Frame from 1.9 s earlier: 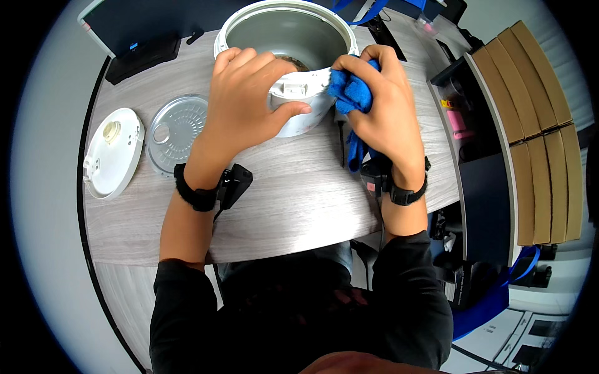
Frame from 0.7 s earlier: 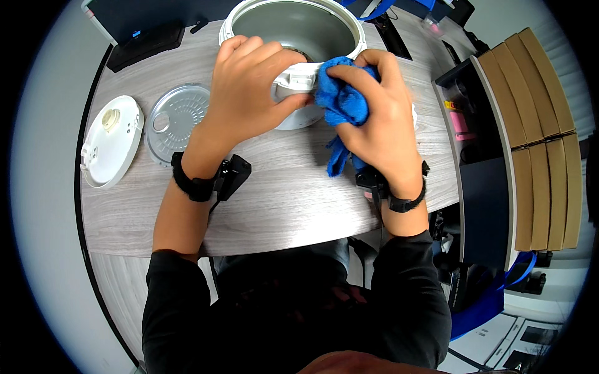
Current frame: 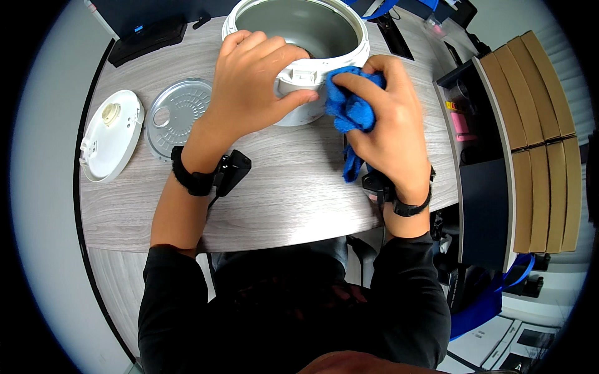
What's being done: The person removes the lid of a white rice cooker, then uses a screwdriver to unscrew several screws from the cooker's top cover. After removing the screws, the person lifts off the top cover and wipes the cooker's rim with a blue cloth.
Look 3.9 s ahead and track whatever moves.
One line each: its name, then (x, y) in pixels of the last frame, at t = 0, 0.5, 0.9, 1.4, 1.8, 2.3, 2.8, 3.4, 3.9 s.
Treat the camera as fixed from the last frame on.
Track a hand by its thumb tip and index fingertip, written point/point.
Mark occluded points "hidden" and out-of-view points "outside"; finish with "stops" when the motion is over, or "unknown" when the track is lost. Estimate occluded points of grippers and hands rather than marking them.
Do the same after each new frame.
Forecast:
blue cloth: (351, 106) (342, 106) (343, 105) (338, 109) (353, 110) (360, 111) (357, 109) (356, 107) (363, 105)
right hand: (351, 119)/(340, 81) (343, 121)/(333, 80) (343, 118)/(332, 79) (341, 118)/(327, 79) (351, 121)/(336, 83) (358, 120)/(347, 83) (353, 117)/(344, 82) (355, 118)/(344, 82) (365, 115)/(350, 76)

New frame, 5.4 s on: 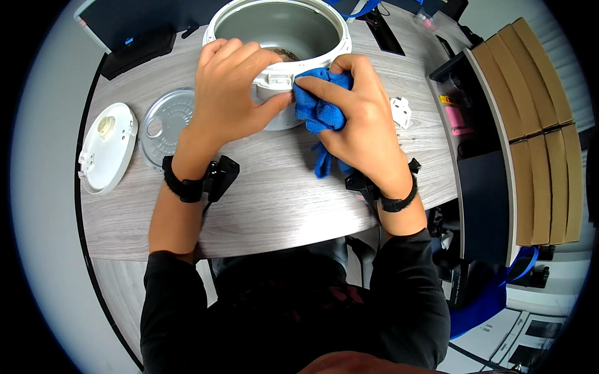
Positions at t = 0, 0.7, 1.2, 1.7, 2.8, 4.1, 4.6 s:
blue cloth: (320, 107) (326, 102) (352, 87) (354, 89) (340, 98) (316, 107) (321, 103)
left hand: (292, 96)/(277, 68) (286, 98)/(286, 68) (283, 95)/(272, 70) (285, 95)/(273, 71) (283, 92)/(274, 69) (280, 92)/(271, 68) (276, 91)/(268, 69)
right hand: (322, 116)/(307, 84) (325, 112)/(309, 76) (347, 92)/(336, 59) (345, 98)/(334, 65) (336, 105)/(325, 75) (315, 115)/(304, 86) (318, 112)/(309, 82)

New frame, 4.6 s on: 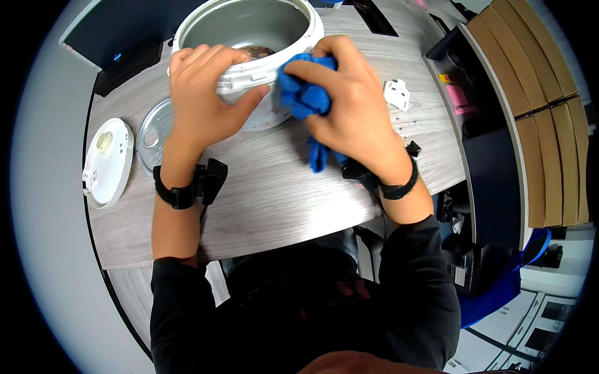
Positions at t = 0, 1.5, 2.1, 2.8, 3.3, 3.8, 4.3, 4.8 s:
blue cloth: (307, 94) (297, 99) (328, 80) (337, 73) (340, 77) (340, 75) (338, 86) (341, 80)
left hand: (261, 86)/(249, 66) (264, 86)/(256, 69) (264, 88)/(259, 56) (271, 89)/(258, 69) stops
right hand: (306, 103)/(292, 74) (299, 108)/(279, 77) (326, 86)/(308, 55) (333, 77)/(318, 49) (338, 83)/(318, 52) (333, 80)/(318, 50) (341, 92)/(313, 62) (332, 87)/(318, 58)

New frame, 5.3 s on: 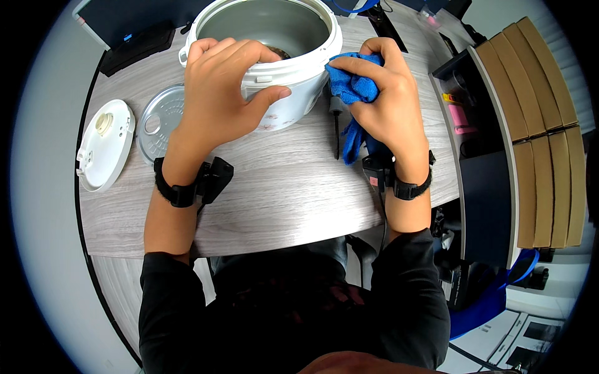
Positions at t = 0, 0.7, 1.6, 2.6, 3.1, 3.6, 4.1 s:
blue cloth: (354, 88) (357, 86) (347, 89) (338, 94) (354, 80) (334, 104) (328, 106)
left hand: (286, 92)/(273, 68) (281, 89)/(273, 70) (293, 99)/(306, 62) (291, 88)/(270, 76) (287, 82)/(263, 77) stops
right hand: (347, 95)/(336, 66) (351, 90)/(340, 62) (347, 94)/(328, 63) (332, 100)/(319, 73) (351, 85)/(338, 49) (333, 113)/(313, 84) (326, 114)/(308, 83)

